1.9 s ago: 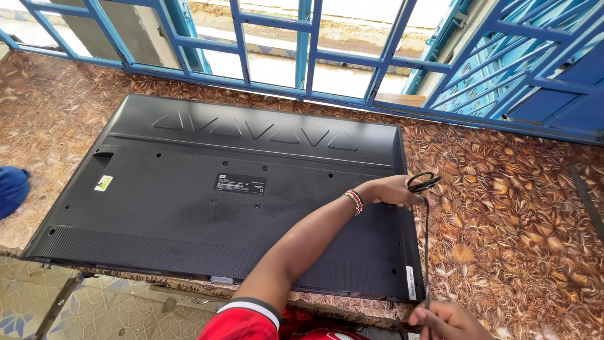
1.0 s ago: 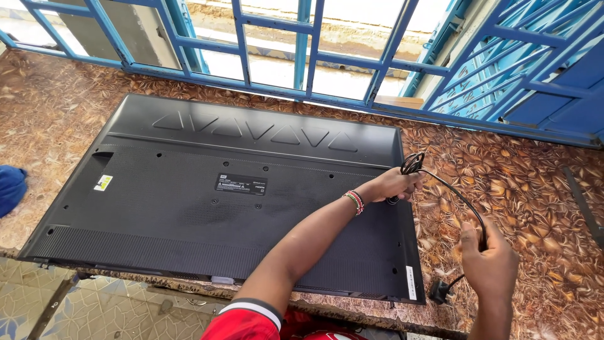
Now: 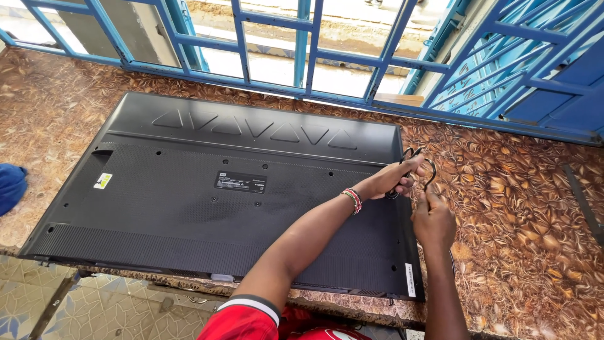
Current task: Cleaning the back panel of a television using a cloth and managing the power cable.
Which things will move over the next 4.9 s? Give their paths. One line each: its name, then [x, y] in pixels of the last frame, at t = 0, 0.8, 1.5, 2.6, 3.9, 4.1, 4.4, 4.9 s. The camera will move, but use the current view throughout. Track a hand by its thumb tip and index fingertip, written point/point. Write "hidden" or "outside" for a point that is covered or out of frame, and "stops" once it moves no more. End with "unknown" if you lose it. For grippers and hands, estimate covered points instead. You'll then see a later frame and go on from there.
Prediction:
black power cable with plug: [409, 170] [409, 167] [406, 165] [402, 158] [421, 190] [421, 191] [420, 185] [421, 184]
left hand: [422, 164]/[423, 175] [424, 167]/[419, 180] [423, 164]/[419, 177] [419, 152]/[420, 177] [433, 213]/[425, 207] [434, 208]/[425, 203] [436, 200]/[416, 196] [434, 200]/[427, 197]
right hand: [420, 196]/[424, 189] [409, 204]/[411, 194] [399, 211]/[408, 192] [426, 273]/[423, 258] [467, 228]/[461, 217] [468, 224]/[456, 212] [454, 229]/[441, 204] [458, 224]/[454, 208]

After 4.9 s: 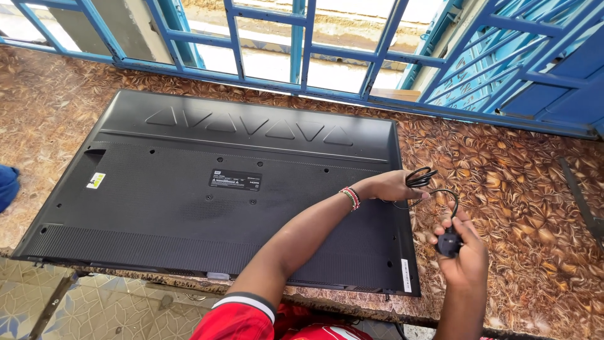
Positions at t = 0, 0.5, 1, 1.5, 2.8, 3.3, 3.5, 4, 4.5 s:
left hand: [430, 196]/[424, 193] [429, 197]/[414, 197] [420, 202]/[411, 199] [421, 202]/[416, 199] [425, 204]/[416, 199] [424, 195]/[413, 196] [424, 191]/[414, 192] [425, 194]/[416, 195] [423, 194]/[417, 197]
right hand: [454, 220]/[450, 204] [453, 197]/[437, 177] [411, 198]/[413, 189] [411, 210]/[409, 192] [417, 216]/[425, 191] [413, 216]/[423, 191] [428, 212]/[424, 192] [441, 215]/[430, 194] [435, 211]/[439, 196]

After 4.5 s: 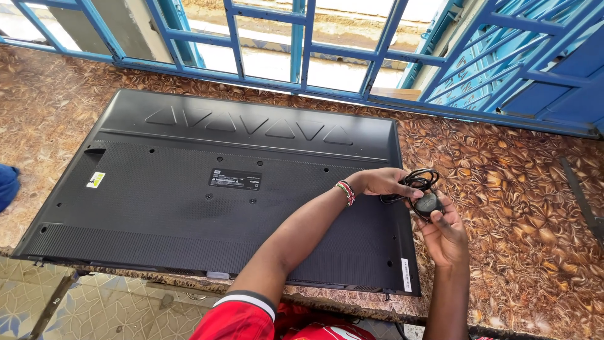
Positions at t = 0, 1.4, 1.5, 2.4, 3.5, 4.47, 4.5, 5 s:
left hand: [424, 195]/[418, 198] [428, 204]/[422, 200] [428, 203]/[421, 198] [425, 167]/[421, 186] [431, 186]/[425, 179] [429, 169]/[421, 185] [429, 167]/[421, 186] [430, 169]/[400, 174]
right hand: [436, 212]/[440, 196] [435, 213]/[445, 204] [438, 213]/[445, 202] [421, 200]/[415, 199] [432, 203]/[413, 206] [415, 221]/[392, 227] [414, 223]/[391, 227] [407, 227]/[389, 228]

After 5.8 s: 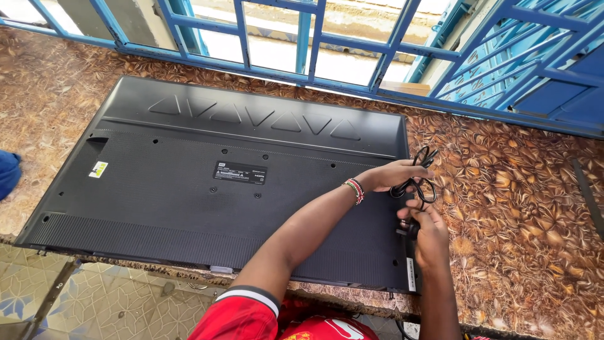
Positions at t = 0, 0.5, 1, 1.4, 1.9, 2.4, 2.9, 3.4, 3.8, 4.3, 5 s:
black power cable with plug: [417, 178] [417, 175] [418, 173] [421, 177] [419, 177] [419, 179] [418, 178] [421, 177] [419, 175] [419, 165] [418, 165]
right hand: [417, 208]/[412, 203] [429, 190]/[416, 192] [421, 191]/[406, 200] [428, 193]/[415, 195] [420, 190]/[409, 205] [428, 195]/[420, 203] [418, 192]/[410, 196] [422, 191]/[419, 189] [412, 179]/[410, 185] [406, 201]/[413, 188] [397, 207]/[412, 193]

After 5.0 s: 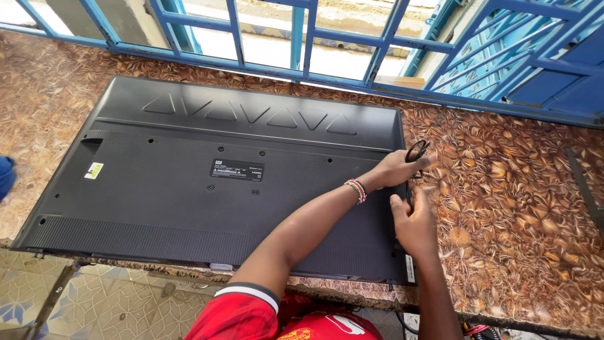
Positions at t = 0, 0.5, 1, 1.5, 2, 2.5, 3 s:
left hand: [433, 162]/[425, 172] [424, 171]/[421, 170] [425, 166]/[423, 168] [428, 166]/[425, 170] [432, 162]/[419, 169] [427, 156]/[418, 170] [434, 150]/[415, 172]
right hand: [394, 199]/[409, 185] [413, 185]/[412, 186] [415, 180]/[412, 183] [411, 173]/[416, 178] [402, 193]/[411, 184] [383, 213]/[404, 192] [399, 229]/[413, 206]

